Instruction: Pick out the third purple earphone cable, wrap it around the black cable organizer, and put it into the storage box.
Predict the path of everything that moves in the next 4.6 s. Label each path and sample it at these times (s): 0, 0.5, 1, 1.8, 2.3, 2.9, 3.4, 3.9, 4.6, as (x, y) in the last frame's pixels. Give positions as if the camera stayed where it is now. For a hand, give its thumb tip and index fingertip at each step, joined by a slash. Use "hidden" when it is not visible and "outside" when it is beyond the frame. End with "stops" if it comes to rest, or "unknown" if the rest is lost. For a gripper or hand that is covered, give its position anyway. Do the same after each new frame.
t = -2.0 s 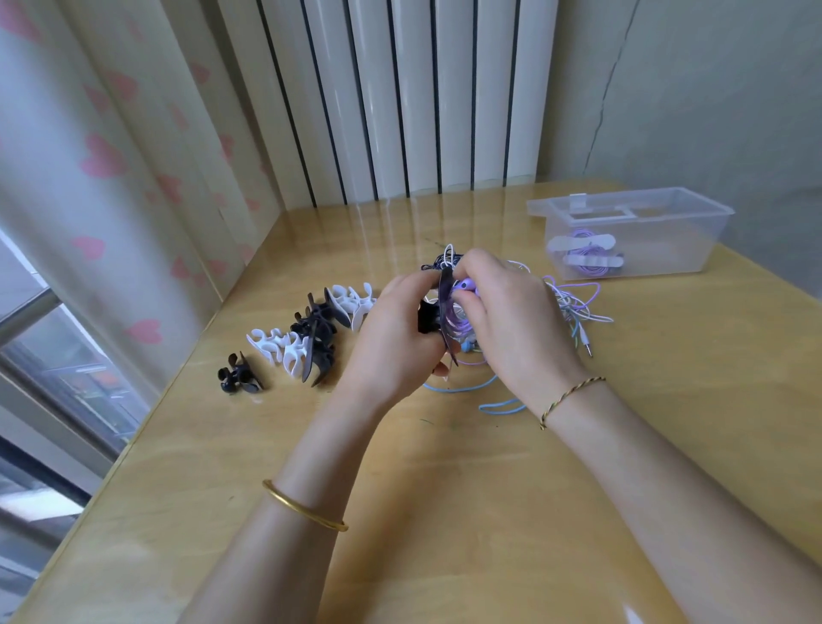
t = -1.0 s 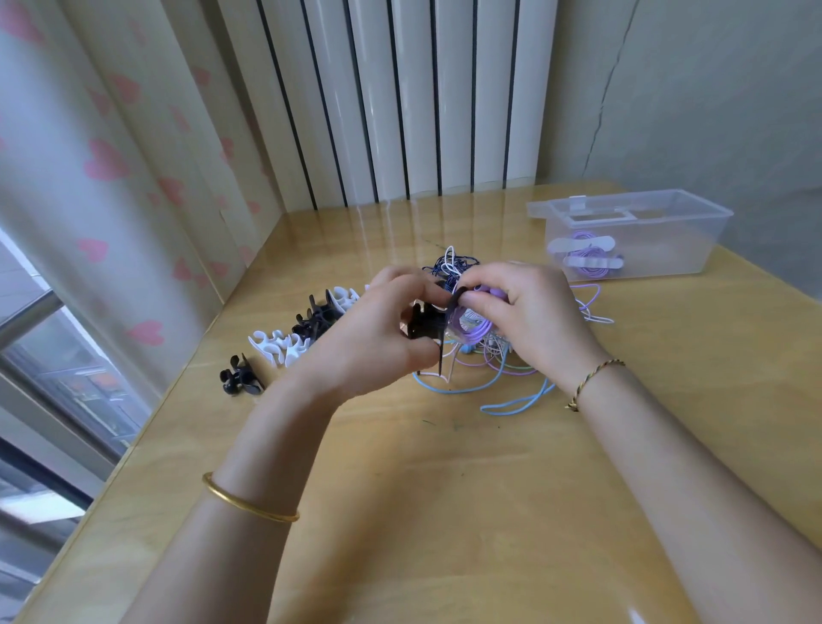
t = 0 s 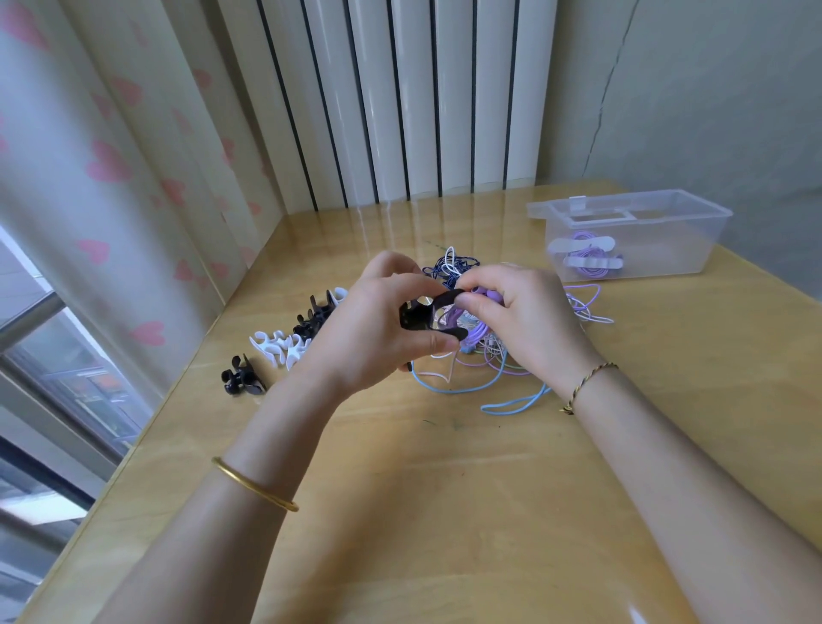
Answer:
black cable organizer: (428, 314) (442, 315) (443, 311) (446, 303) (463, 299) (447, 274) (451, 276) (462, 267) (456, 252)
coiled purple earphones: (478, 319) (485, 299) (483, 303) (482, 301) (489, 292) (471, 272) (456, 270) (445, 261) (433, 248)
left hand: (461, 343)/(455, 295) (472, 339)/(467, 302) (469, 334)/(451, 308) (456, 309)/(447, 291) (444, 304)/(450, 280) (437, 279)/(448, 255) (444, 289)/(462, 271) (454, 269)/(451, 275) (440, 260)/(440, 265)
right hand: (460, 295)/(456, 299) (469, 282)/(463, 283) (464, 287)/(457, 287) (459, 286)/(451, 282) (463, 280)/(457, 280) (476, 286)/(491, 257) (463, 277)/(463, 258) (454, 274)/(450, 255) (459, 270)/(444, 247)

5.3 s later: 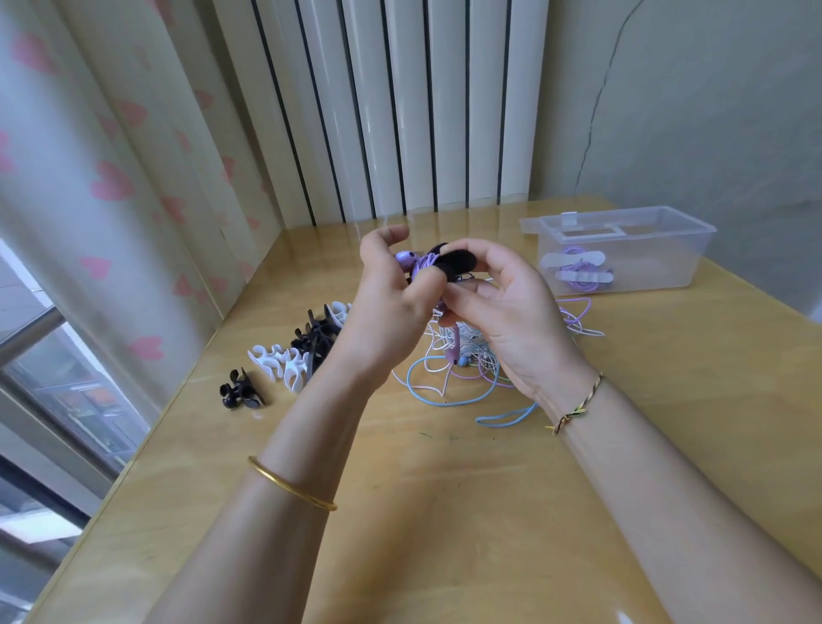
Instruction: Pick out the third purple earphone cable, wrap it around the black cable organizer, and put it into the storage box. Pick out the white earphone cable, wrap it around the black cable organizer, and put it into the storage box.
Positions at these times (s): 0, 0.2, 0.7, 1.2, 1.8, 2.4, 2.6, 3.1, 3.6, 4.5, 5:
black cable organizer: (447, 264) (449, 264) (462, 266) (468, 252) (469, 216) (536, 243) (555, 227) (582, 200) (616, 174) (663, 162) (609, 223)
coiled purple earphones: (421, 265) (422, 264) (425, 262) (426, 263) (452, 256) (477, 272) (497, 275) (502, 257) (538, 233) (605, 204) (582, 259)
left hand: (440, 264)/(413, 231) (438, 267)/(407, 219) (436, 277)/(423, 222) (450, 267)/(441, 246) (435, 259)/(448, 243) (485, 291)/(483, 261) (496, 278)/(495, 260) (481, 253)/(483, 252) (505, 235)/(521, 236) (568, 207)/(595, 202) (505, 213)/(529, 210)
right hand: (438, 287)/(440, 258) (439, 289)/(442, 257) (429, 304)/(447, 253) (454, 309)/(481, 245) (509, 259)/(508, 258) (476, 262)/(485, 249) (500, 258)/(483, 255) (521, 266)/(517, 226) (551, 232)/(555, 209) (610, 207)/(603, 192) (573, 244)/(569, 247)

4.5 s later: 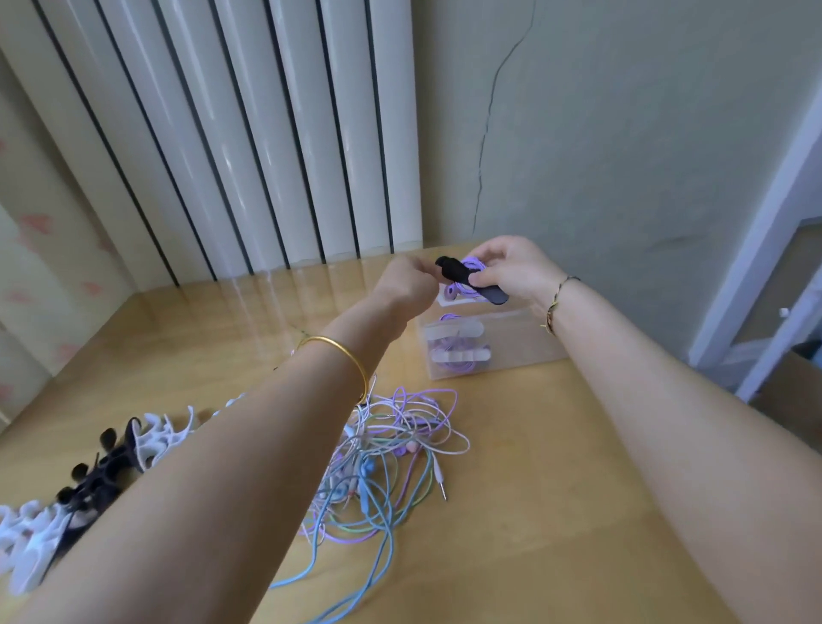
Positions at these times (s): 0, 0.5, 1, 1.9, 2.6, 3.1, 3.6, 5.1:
black cable organizer: (470, 279) (440, 332) (286, 528) stops
coiled purple earphones: (467, 279) (458, 333) hidden hidden hidden hidden hidden (418, 381)
white earphone cable: hidden hidden (340, 408) (405, 377) (415, 386) (300, 328) (389, 381) (383, 348)
left hand: (426, 285)/(456, 277) (350, 297)/(381, 290) (321, 454)/(310, 440) (328, 412)/(310, 391) (305, 406)/(295, 402) (277, 346)/(278, 339) (267, 391)/(273, 390) (239, 322)/(239, 332)
right hand: (475, 281)/(464, 265) (446, 317)/(444, 318) (359, 384)/(360, 372) (416, 292)/(406, 293) (426, 387)/(419, 381) (302, 313)/(293, 340) (410, 237)/(422, 262) (504, 267)/(517, 303)

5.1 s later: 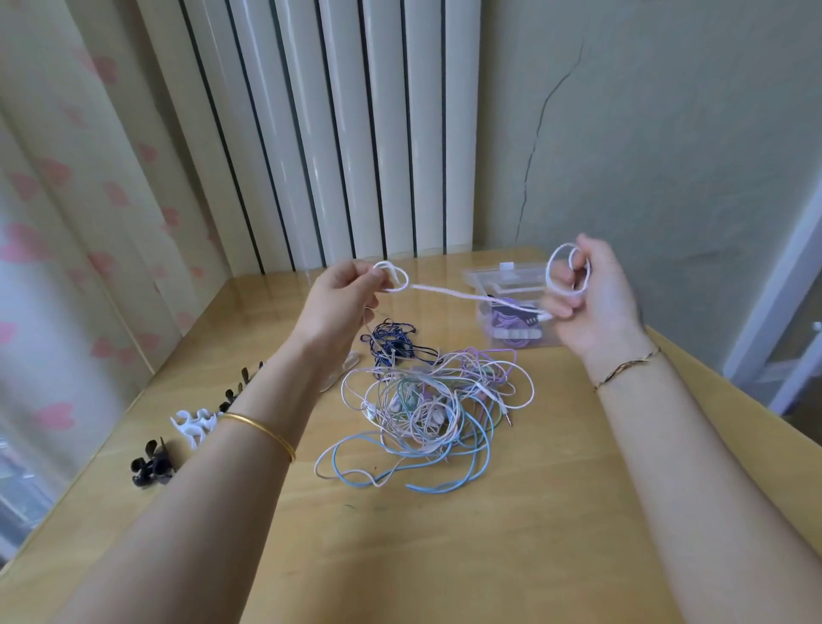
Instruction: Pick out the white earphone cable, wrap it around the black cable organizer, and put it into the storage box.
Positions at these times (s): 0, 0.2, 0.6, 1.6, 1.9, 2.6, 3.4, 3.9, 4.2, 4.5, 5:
white earphone cable: (482, 297) (476, 308) (490, 335) (476, 316) (440, 354) (455, 271) (469, 257) (468, 312) (461, 313) (456, 313) (467, 296)
tangled bunch of earphone cables: (424, 408) (424, 408) (424, 408) (424, 408) (424, 408) (448, 383) (445, 403) (438, 402) (444, 402) (438, 402) (444, 407)
left hand: (378, 277)/(384, 281) (391, 279)/(387, 281) (399, 277)/(392, 272) (441, 368)/(434, 357) (399, 351)/(415, 339) (385, 333)/(387, 332) (447, 329)/(438, 336) (424, 319)/(431, 318) (424, 311)/(433, 316) (401, 307)/(417, 313) (452, 336)/(459, 320)
right hand: (571, 244)/(582, 266) (546, 287)/(549, 285) (550, 409)/(556, 413) (498, 219)/(513, 252) (445, 367)/(463, 366) (462, 244)/(466, 257) (486, 221)/(492, 233) (473, 328)/(470, 317) (474, 313)/(470, 320) (455, 306)/(474, 321) (467, 286)/(464, 295)

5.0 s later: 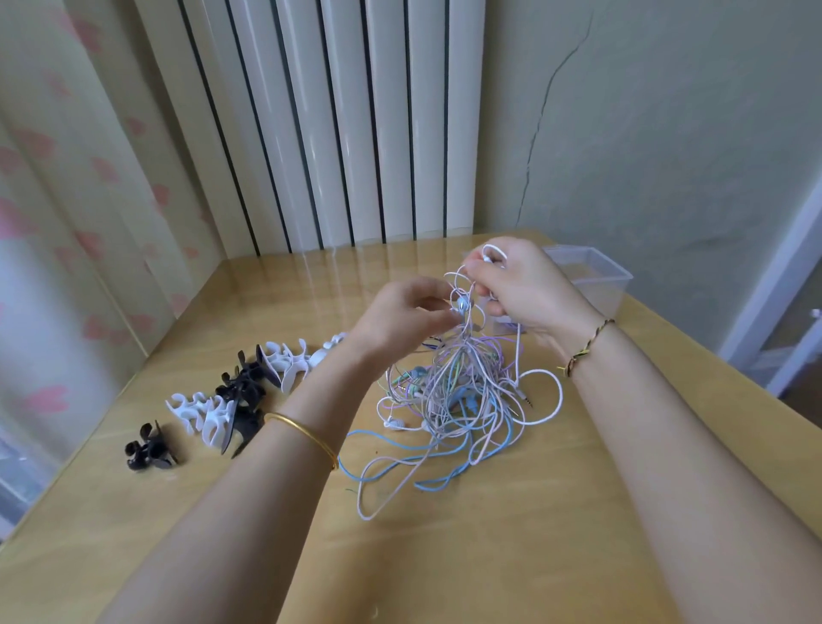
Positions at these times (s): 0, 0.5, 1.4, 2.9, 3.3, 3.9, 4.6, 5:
white earphone cable: (473, 277) (476, 290) (471, 292) (506, 296) (495, 309) (474, 297) (462, 293) (461, 296)
tangled bunch of earphone cables: (453, 390) (452, 392) (447, 393) (444, 396) (435, 375) (434, 394) (435, 393) (428, 395)
left hand: (456, 318)/(463, 302) (440, 307)/(448, 305) (443, 294)/(450, 295) (443, 345)/(441, 328) (370, 296)/(384, 282) (411, 326)/(421, 310) (405, 320)/(419, 314) (423, 334)/(419, 337)
right hand: (472, 266)/(470, 276) (481, 275)/(481, 293) (476, 274)/(472, 281) (512, 245)/(517, 251) (521, 280)/(533, 291) (477, 292)/(466, 304) (470, 290)/(455, 302) (484, 286)/(470, 298)

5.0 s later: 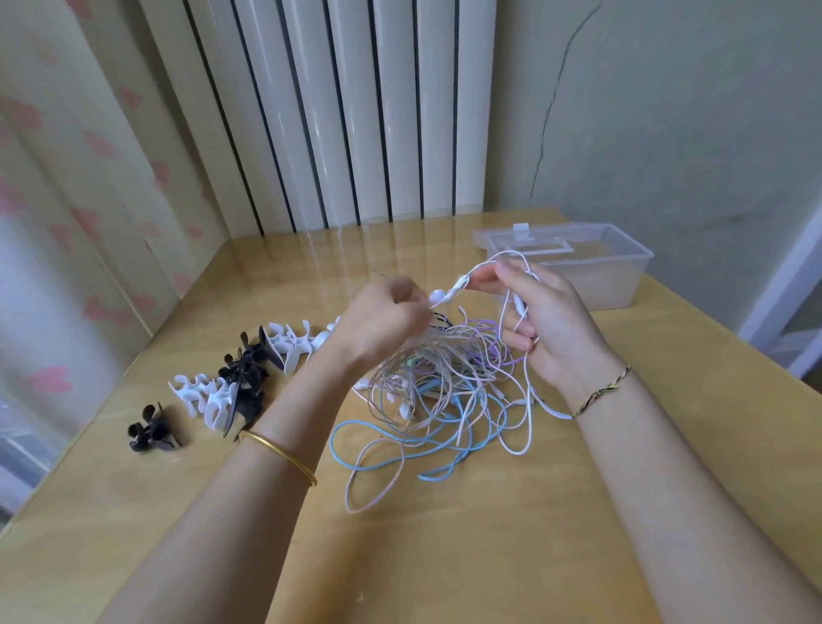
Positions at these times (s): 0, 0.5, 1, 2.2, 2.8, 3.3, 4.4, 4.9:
white earphone cable: (470, 275) (470, 298) (456, 308) (474, 299) (511, 322) (503, 291) (549, 298) (531, 371)
tangled bunch of earphone cables: (434, 380) (454, 394) (454, 394) (454, 394) (453, 388) (444, 379) (424, 347) (448, 388)
left hand: (429, 315)/(426, 319) (430, 313)/(440, 306) (460, 315)/(461, 298) (446, 312)/(435, 294) (395, 330)/(413, 309) (400, 303)/(383, 305) (345, 298)/(336, 262) (405, 340)/(423, 296)
right hand: (495, 264)/(479, 277) (508, 291)/(504, 295) (469, 311)/(463, 311) (481, 283)/(484, 294) (519, 273)/(521, 291) (529, 273)/(533, 276) (633, 264)/(631, 261) (508, 340)/(513, 337)

